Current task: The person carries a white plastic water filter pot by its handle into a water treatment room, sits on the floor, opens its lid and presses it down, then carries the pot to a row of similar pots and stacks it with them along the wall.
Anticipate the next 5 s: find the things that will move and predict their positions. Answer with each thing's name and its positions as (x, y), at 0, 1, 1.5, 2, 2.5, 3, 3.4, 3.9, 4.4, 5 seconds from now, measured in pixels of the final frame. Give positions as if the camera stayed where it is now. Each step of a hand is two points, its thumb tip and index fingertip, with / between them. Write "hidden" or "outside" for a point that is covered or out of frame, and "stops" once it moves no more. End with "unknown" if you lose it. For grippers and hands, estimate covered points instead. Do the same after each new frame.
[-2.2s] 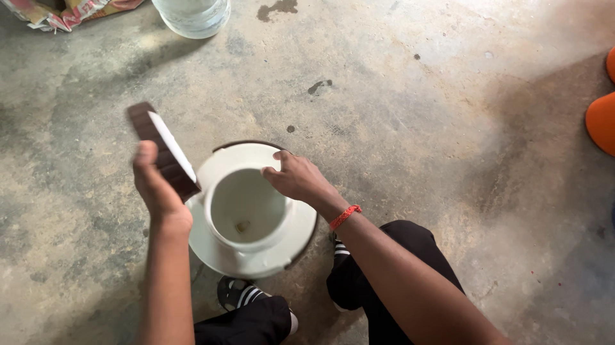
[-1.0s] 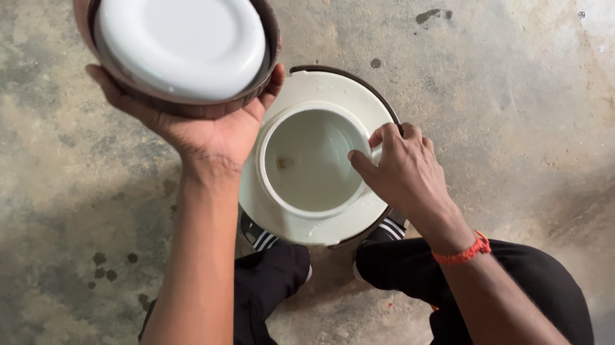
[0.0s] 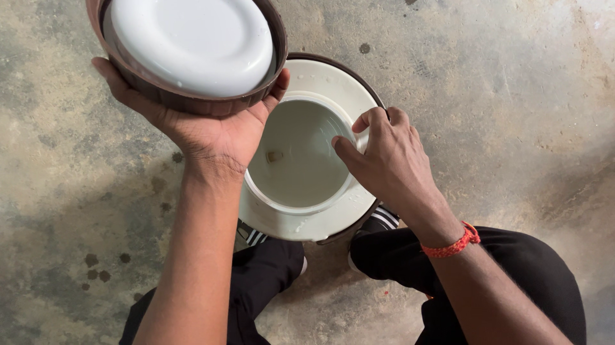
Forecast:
brown ribbed lid with white underside: (188, 43) (176, 44) (184, 27) (197, 35) (289, 124) (297, 147) (295, 160) (299, 165) (291, 149) (293, 153)
left hand: (92, 84)/(174, 13) (75, 70)/(191, 2) (79, 68)/outside (103, 68)/(169, 2) (332, 173)/(257, 64) (294, 120)/(230, 77) (238, 85)/(209, 82) (242, 84)/(213, 75) (270, 171)/(245, 187) (264, 139)/(235, 114)
right hand: (337, 144)/(363, 127) (334, 145)/(359, 128) (347, 139)/(359, 132) (338, 140)/(357, 128) (389, 66)/(367, 73) (350, 102)/(361, 76) (277, 178)/(278, 118) (267, 187)/(271, 127) (294, 162)/(321, 93) (292, 154)/(302, 82)

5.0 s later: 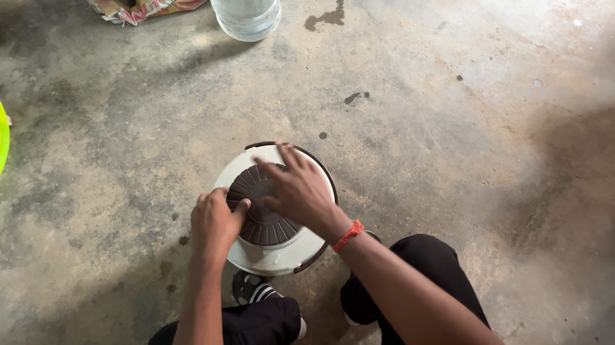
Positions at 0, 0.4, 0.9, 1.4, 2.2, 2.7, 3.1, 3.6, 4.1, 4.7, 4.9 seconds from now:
left hand: (245, 198)/(223, 185) (271, 187)/(258, 156) (287, 223)/(247, 175) (207, 168)/(201, 163) (220, 169)/(212, 161) (219, 168)/(211, 162) (219, 169)/(221, 166) (229, 170)/(222, 187) (251, 170)/(224, 171) (322, 209)/(258, 167) (321, 206)/(258, 166)
right hand: (263, 202)/(262, 153) (275, 208)/(295, 208) (281, 176)/(288, 169) (264, 258)/(234, 205) (251, 250)/(235, 187) (256, 255)/(240, 188) (258, 254)/(240, 187) (256, 250)/(243, 188) (253, 229)/(257, 185) (319, 179)/(332, 169) (317, 179)/(332, 171)

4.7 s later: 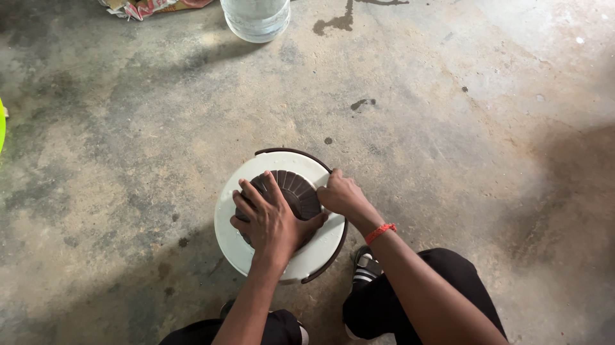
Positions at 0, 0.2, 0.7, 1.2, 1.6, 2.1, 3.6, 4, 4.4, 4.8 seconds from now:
white water pot with brown handle: (281, 216) (281, 216) (282, 215) (282, 209) (266, 204) outside hidden hidden hidden hidden
brown ribbed lid with white underside: (279, 211) (279, 211) (281, 213) (284, 207) (264, 202) outside hidden hidden hidden hidden
left hand: (328, 219)/(264, 174) (327, 216)/(264, 173) (305, 208)/(269, 176) (283, 209)/(263, 193) (226, 233)/(227, 221) (24, 125)/(114, 135) unknown
right hand: (324, 188)/(337, 178) (323, 188)/(337, 180) (290, 182)/(288, 199) (289, 190)/(258, 209) (257, 167)/(229, 186) outside unknown

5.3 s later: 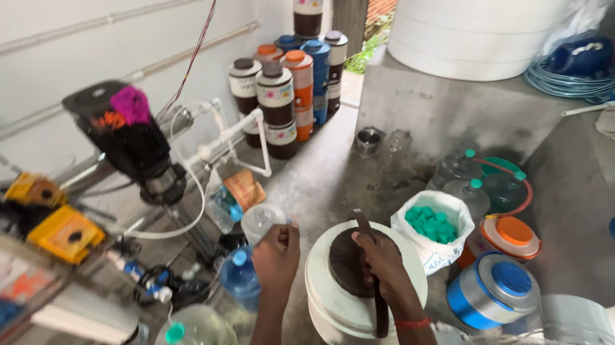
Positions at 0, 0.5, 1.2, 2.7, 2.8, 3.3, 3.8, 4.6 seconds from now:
white water pot with brown handle: (363, 282) (342, 236) (359, 186) (356, 102) (355, 100) (354, 80) (337, 76) (294, 63)
brown ribbed lid with white underside: (364, 262) (349, 229) (362, 175) (358, 95) (357, 92) (351, 75) (334, 71) (292, 59)
left hand: (294, 226)/(290, 235) (298, 200)/(296, 208) (321, 152)/(317, 158) (332, 83)/(329, 90) (329, 81)/(326, 87) (326, 65)/(323, 70) (313, 70)/(309, 68) (288, 57)/(282, 49)
right hand: (358, 235)/(363, 247) (349, 208)/(351, 213) (362, 157)/(361, 167) (362, 85)/(365, 93) (359, 82)/(362, 90) (348, 66)/(354, 74) (330, 63)/(333, 71) (291, 58)/(295, 64)

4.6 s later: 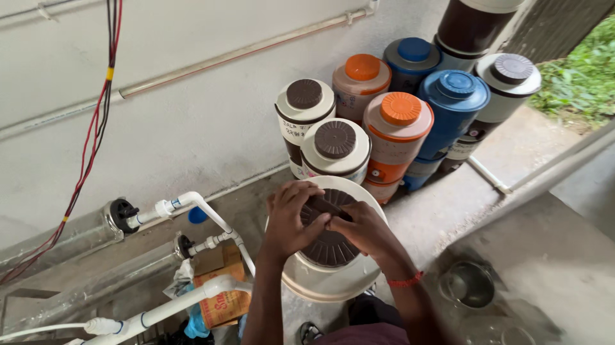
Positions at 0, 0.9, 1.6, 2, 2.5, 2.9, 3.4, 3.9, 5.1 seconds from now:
white water pot with brown handle: (329, 240) (304, 124) (257, 116) (257, 128) (257, 149) (259, 155) (260, 160) (262, 160) (263, 166)
brown ribbed lid with white underside: (330, 227) (301, 114) (256, 109) (255, 123) (256, 144) (259, 152) (259, 156) (261, 157) (262, 162)
left hand: (324, 219)/(317, 194) (287, 164)/(273, 155) (254, 162)/(247, 160) (251, 176)/(251, 172) (264, 192)/(259, 188) (263, 196)/(263, 192) (268, 196)/(268, 194) (275, 207)/(274, 204) (273, 207)/(268, 212)
right hand: (331, 222)/(337, 234) (299, 158)/(291, 158) (264, 158)/(261, 156) (266, 167)/(265, 163) (274, 179)/(276, 176) (278, 182)/(279, 186) (285, 188)/(286, 190) (283, 180)/(278, 177) (278, 195)/(268, 182)

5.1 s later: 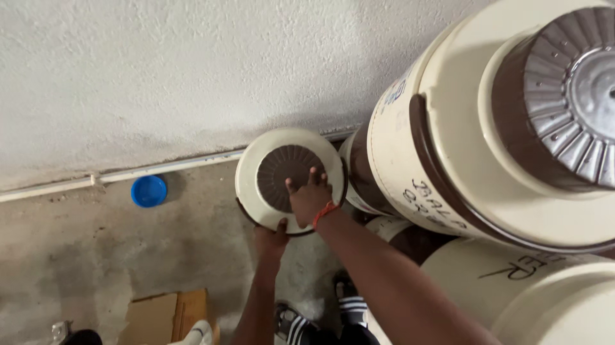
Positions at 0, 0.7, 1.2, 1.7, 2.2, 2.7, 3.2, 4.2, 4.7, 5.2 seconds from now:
white water pot with brown handle: (290, 182) (293, 201) (293, 201) (293, 201) (293, 201) (293, 201) (293, 201) (293, 201) hidden hidden
left hand: (284, 221)/(273, 223) (327, 317)/(333, 325) outside unknown
right hand: (302, 220)/(288, 179) (268, 279)/(273, 274) outside unknown

